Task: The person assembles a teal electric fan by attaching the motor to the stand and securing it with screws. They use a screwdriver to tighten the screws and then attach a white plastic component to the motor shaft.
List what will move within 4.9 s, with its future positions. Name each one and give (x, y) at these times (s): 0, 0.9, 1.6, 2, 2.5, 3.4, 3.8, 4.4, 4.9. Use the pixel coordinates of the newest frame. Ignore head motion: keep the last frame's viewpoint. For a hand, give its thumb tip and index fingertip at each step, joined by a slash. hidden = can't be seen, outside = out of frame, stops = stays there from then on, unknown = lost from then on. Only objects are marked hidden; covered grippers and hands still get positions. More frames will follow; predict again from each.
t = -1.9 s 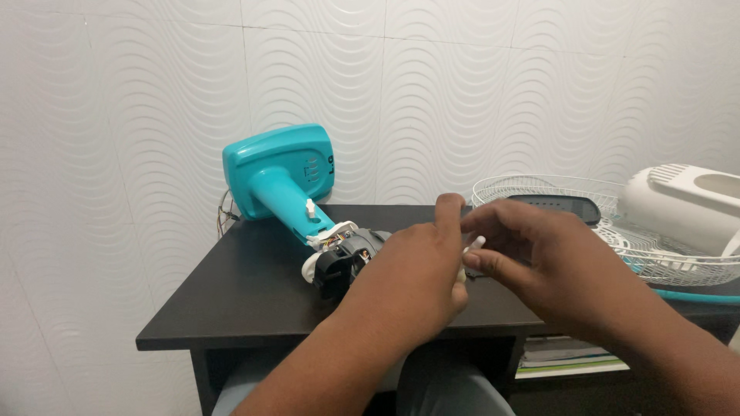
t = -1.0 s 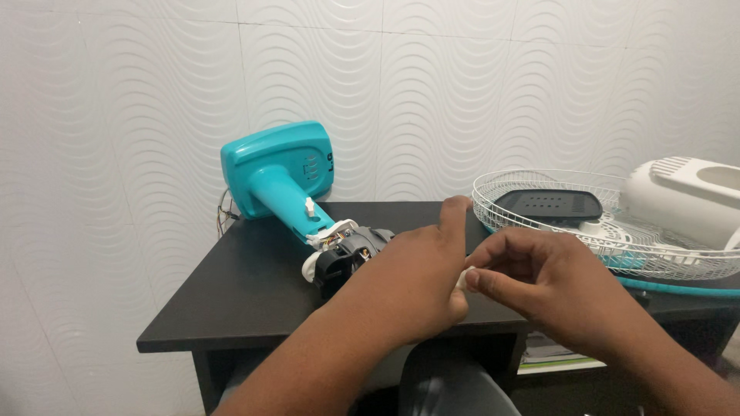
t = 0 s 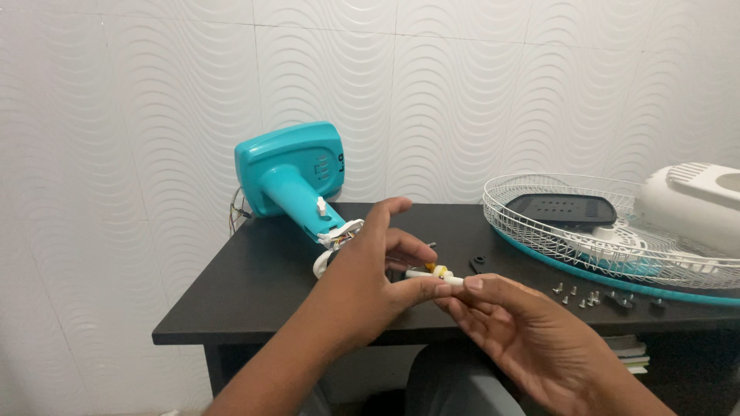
teal fan stand with motor: (313, 211) (310, 215) (313, 220) (306, 195) (319, 195) (340, 201) stops
white plastic gear shaft: (438, 275) (385, 271) (388, 276) (417, 257) (430, 240) (388, 223) (389, 220) (387, 219) (382, 218)
left hand: (444, 282)/(401, 204) (357, 279)/(330, 251) (357, 262)/(335, 247) (381, 225)/(353, 237) (426, 189)/(403, 218) (318, 140)/(353, 184) (322, 140)/(356, 170) (319, 146)/(357, 187) (323, 152)/(352, 181)
right hand: (475, 279)/(460, 287) (399, 296)/(394, 260) (406, 307)/(397, 267) (436, 289)/(431, 252) (454, 261)/(444, 236) (405, 248)/(400, 222) (404, 253)/(402, 220) (403, 241)/(401, 221) (405, 236)/(399, 221)

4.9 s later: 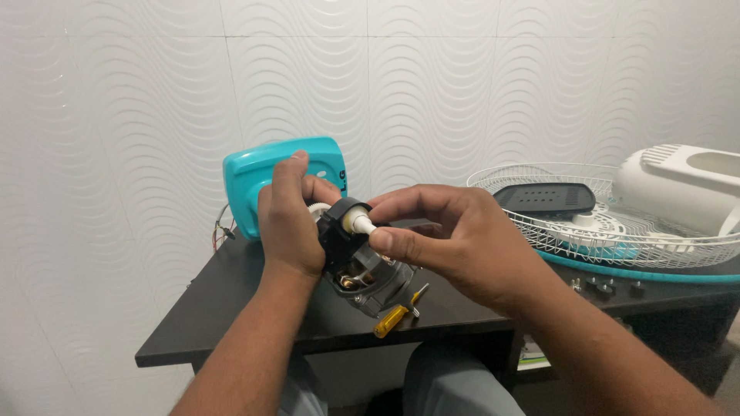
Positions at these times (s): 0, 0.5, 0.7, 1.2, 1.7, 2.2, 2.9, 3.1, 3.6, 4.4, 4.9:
teal fan stand with motor: (316, 210) (310, 218) (279, 209) (299, 217) (299, 216) (302, 216) (306, 217) stops
white plastic gear shaft: (360, 222) (356, 239) (360, 254) (367, 258) (349, 271) stops
yellow screwdriver: (395, 317) (395, 317) (395, 317) (395, 317) (395, 317) (414, 297) (432, 279) (442, 267) (481, 244) (501, 257) (509, 264)
left hand: (296, 158)/(330, 185) (293, 188)/(323, 198) (292, 208)/(328, 219) (332, 231)/(337, 238) (365, 263)/(345, 225) (348, 264)/(337, 228) (349, 279)/(333, 238) (350, 280)/(329, 236) (351, 282)/(334, 236) (350, 288)/(331, 235) (351, 291)/(328, 230)
right hand: (380, 241)/(377, 224) (365, 252)/(353, 228) (364, 270)/(351, 244) (371, 274)/(359, 239) (378, 270)/(380, 221) (375, 302)/(413, 262) (439, 298)/(456, 293) (447, 285)/(461, 283) (483, 268)/(499, 261) (509, 276)/(525, 276) (479, 303)/(483, 300)

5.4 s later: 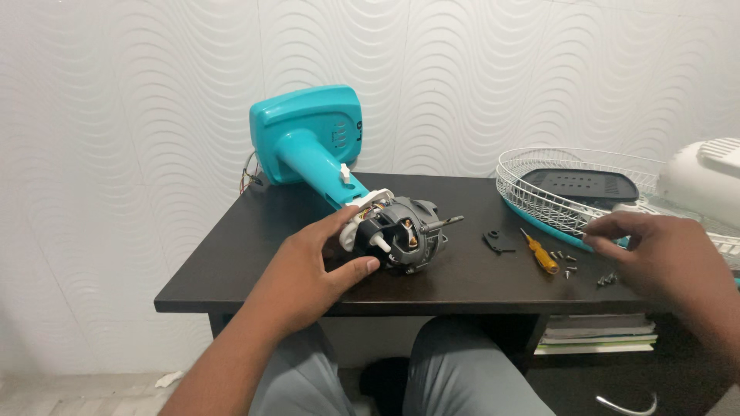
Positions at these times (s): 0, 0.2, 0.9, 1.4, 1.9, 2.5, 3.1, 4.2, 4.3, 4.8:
right hand: (593, 245)/(594, 236) (587, 268)/(584, 262) (597, 251)/(591, 239) (618, 264)/(607, 255) (609, 274)/(604, 267) (605, 270)/(599, 265) (605, 264)/(598, 257) (601, 265)/(599, 261) (604, 266)/(600, 263) (606, 274)/(604, 270)

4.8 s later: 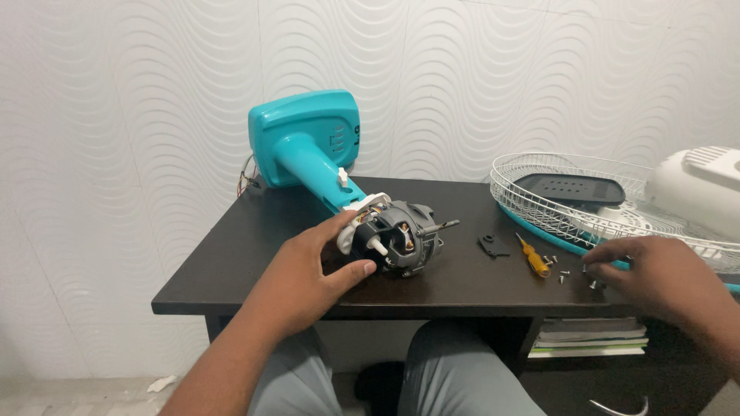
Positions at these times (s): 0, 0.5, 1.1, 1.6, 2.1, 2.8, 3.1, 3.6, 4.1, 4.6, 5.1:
right hand: (598, 274)/(596, 271) (621, 280)/(616, 275) (620, 268)/(620, 269) (620, 282)/(608, 278) (623, 276)/(615, 267) (560, 287)/(554, 288) (610, 252)/(613, 250) (646, 278)/(639, 274) (625, 297)/(626, 296) (598, 266)/(590, 261) (572, 275)/(558, 271)

